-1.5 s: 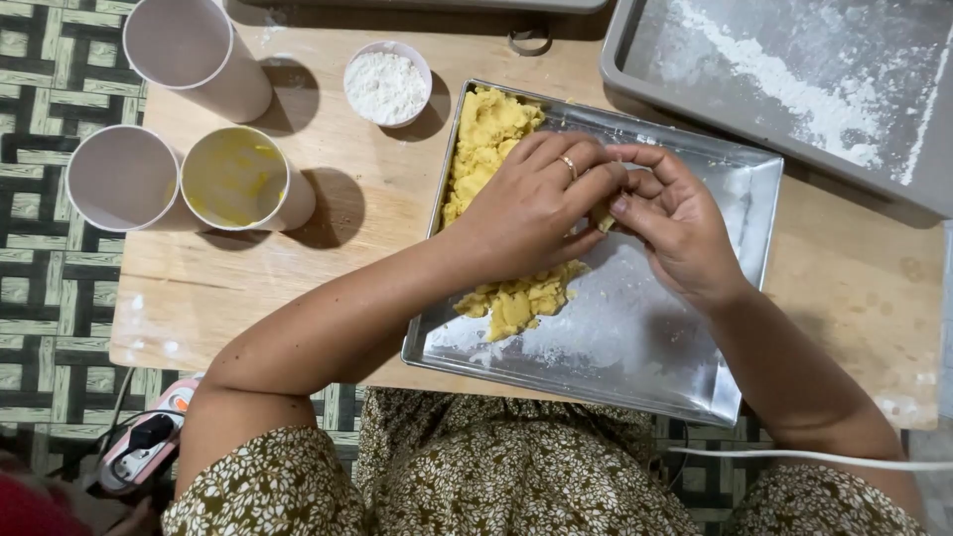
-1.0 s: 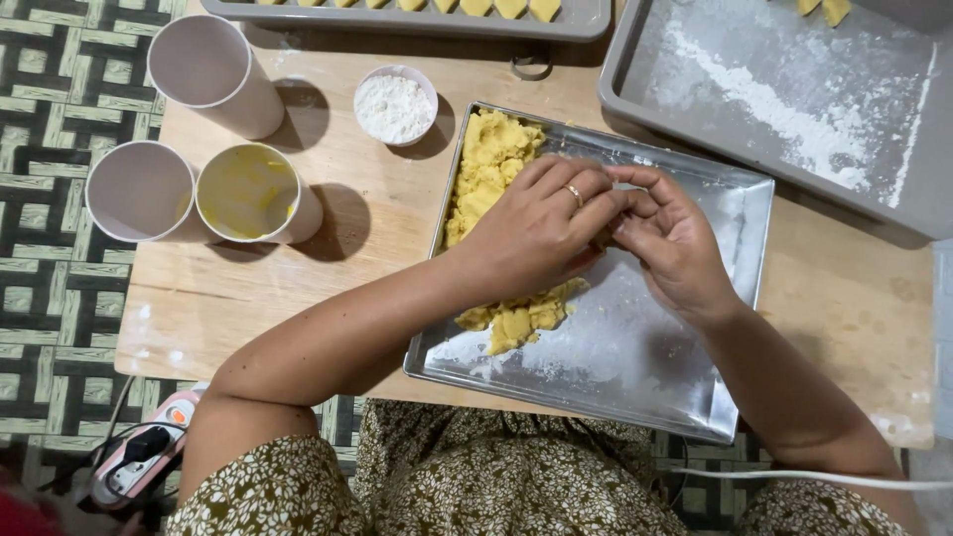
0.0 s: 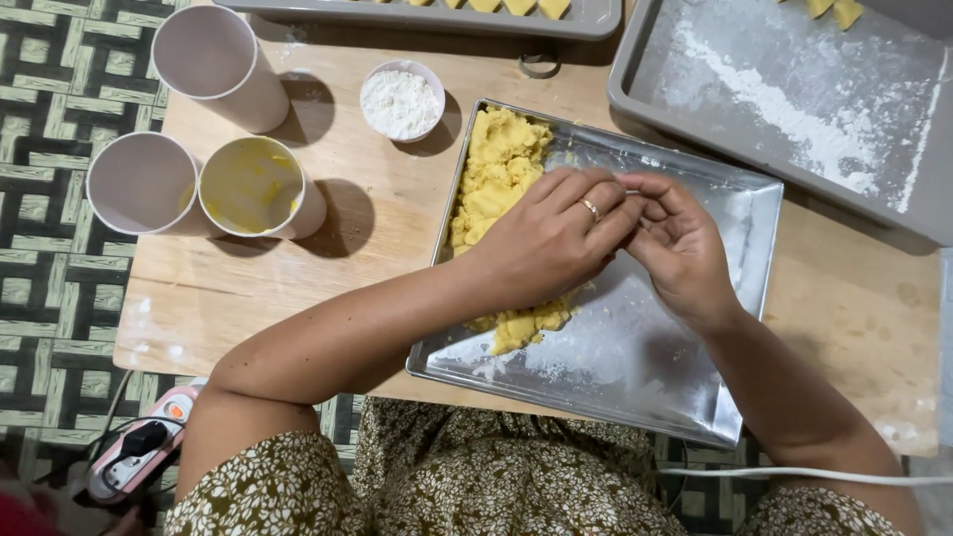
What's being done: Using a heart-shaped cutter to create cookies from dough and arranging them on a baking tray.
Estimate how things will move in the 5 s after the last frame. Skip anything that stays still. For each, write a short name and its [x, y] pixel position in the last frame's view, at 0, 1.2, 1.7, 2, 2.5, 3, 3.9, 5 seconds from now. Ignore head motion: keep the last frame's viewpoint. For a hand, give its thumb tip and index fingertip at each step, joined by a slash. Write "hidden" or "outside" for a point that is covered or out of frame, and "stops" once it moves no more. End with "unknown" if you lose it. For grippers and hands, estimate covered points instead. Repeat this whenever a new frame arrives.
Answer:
left hand: [621, 227]/[636, 200] [626, 231]/[640, 210] [624, 228]/[643, 205] [626, 228]/[644, 209] [628, 229]/[645, 210] [631, 232]/[649, 212] [644, 236]/[662, 222] [585, 266]/[585, 206]
right hand: [619, 225]/[625, 176] [627, 225]/[623, 191] [627, 226]/[623, 191] [626, 228]/[622, 195] [621, 228]/[614, 190] [619, 236]/[615, 188] [641, 256]/[612, 184] [623, 207]/[616, 178]

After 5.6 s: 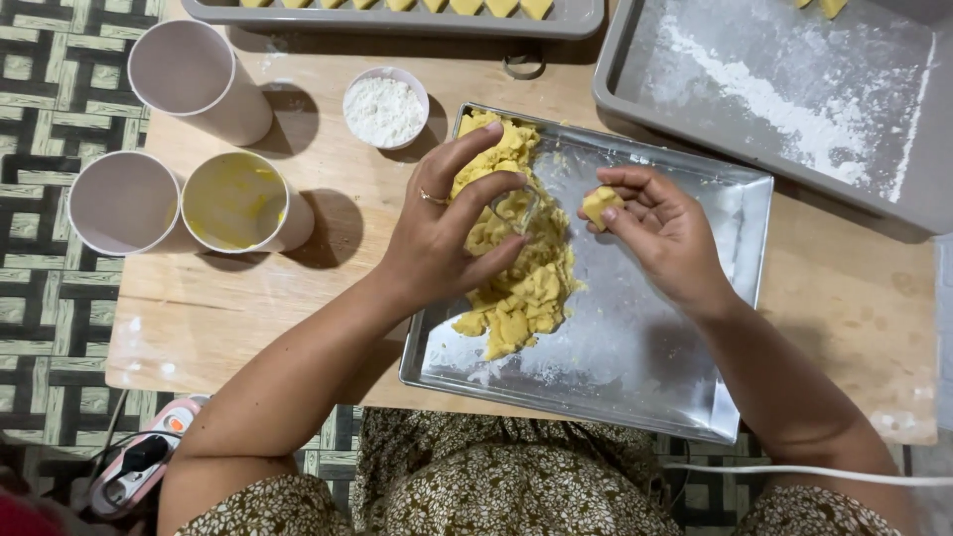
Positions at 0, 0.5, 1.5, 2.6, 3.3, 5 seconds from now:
heart-shaped dough cookie: [600, 205] [596, 212] [893, 12] [862, 25] [851, 22] hidden
right hand: [601, 213]/[597, 178] [601, 216]/[592, 183] [903, 9]/[909, 7] [886, 15]/[884, 7] [855, 8]/[863, 6] unknown

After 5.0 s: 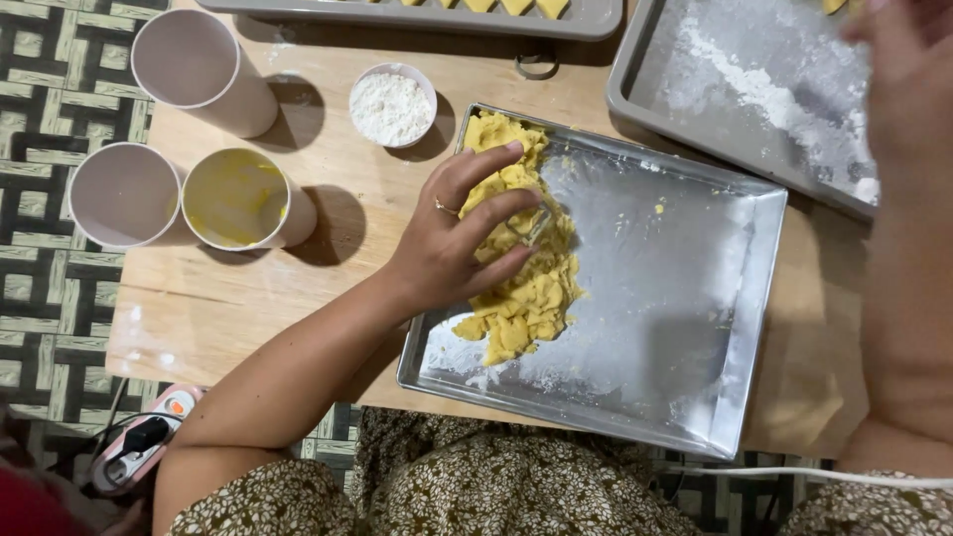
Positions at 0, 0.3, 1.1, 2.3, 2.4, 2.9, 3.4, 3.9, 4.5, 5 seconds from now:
metal heart-shaped cookie cutter: [532, 223] [558, 256] hidden hidden hidden hidden hidden [617, 319] stops
left hand: [535, 242]/[534, 198] [553, 293]/[560, 233] [459, 167]/[466, 136] [501, 200]/[507, 174] [501, 199]/[508, 173] [508, 201]/[513, 169] [512, 204]/[519, 173] [510, 205]/[519, 178] stops

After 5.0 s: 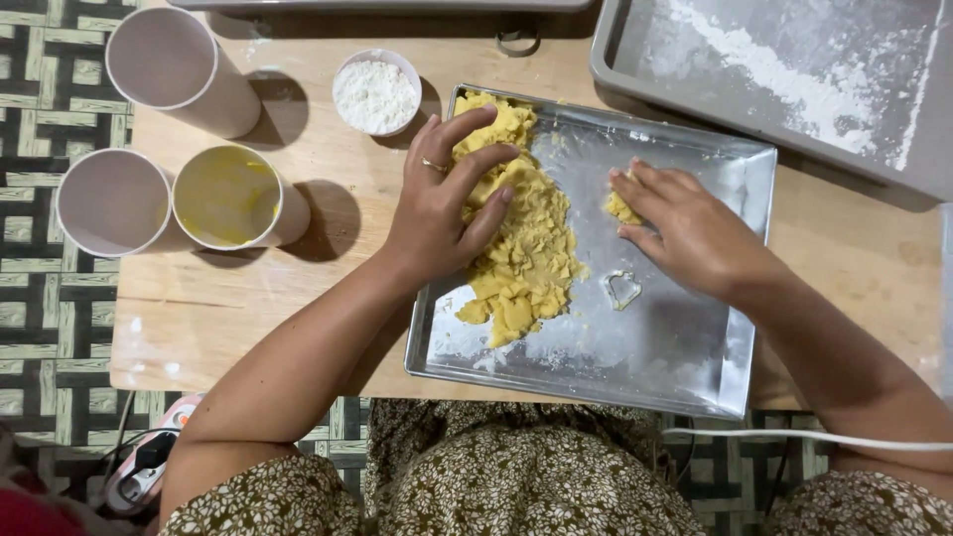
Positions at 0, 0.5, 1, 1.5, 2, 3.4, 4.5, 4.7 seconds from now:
small lump of yellow dough: [621, 203] [630, 202] [621, 199] [660, 170] [618, 202] [634, 190] stops
right hand: [622, 230]/[614, 175] [645, 201]/[630, 180] [624, 223]/[615, 192] [663, 189]/[658, 157] [639, 221]/[611, 194] [650, 206]/[643, 188] [672, 236]/[644, 202] [685, 217]/[653, 190]

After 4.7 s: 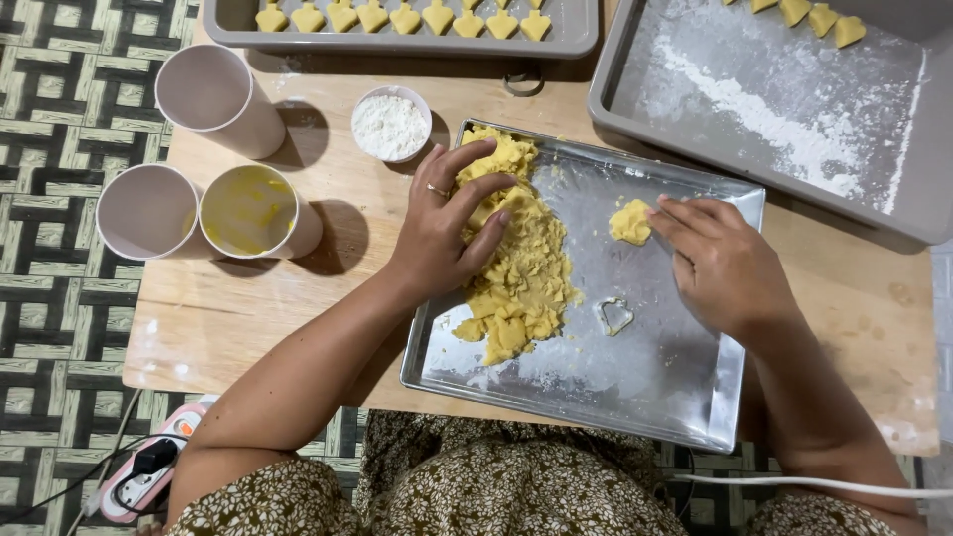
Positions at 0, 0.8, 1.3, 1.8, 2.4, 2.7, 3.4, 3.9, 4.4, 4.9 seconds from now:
right hand: [677, 249]/[646, 223] [663, 256]/[640, 236] [665, 264]/[635, 235] [640, 241]/[639, 203] [619, 238]/[618, 209] [595, 281]/[622, 209] [610, 273]/[631, 199] [620, 266]/[635, 203] [622, 275]/[637, 209] [618, 279]/[620, 212]

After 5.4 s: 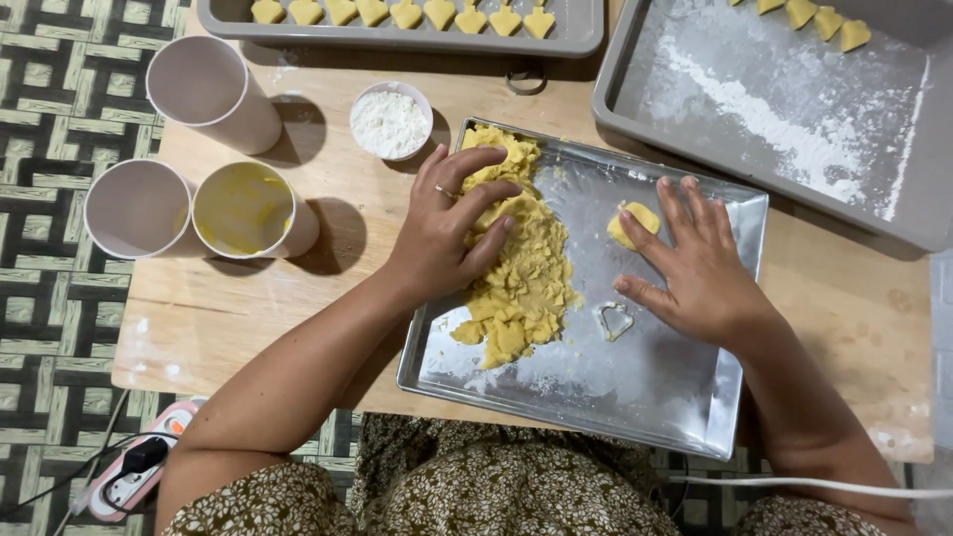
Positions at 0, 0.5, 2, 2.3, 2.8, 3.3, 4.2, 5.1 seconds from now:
right hand: [620, 281]/[620, 214] [614, 293]/[620, 225] [617, 286]/[632, 211] [620, 282]/[643, 210] [619, 288]/[639, 212] [625, 285]/[650, 209] stops

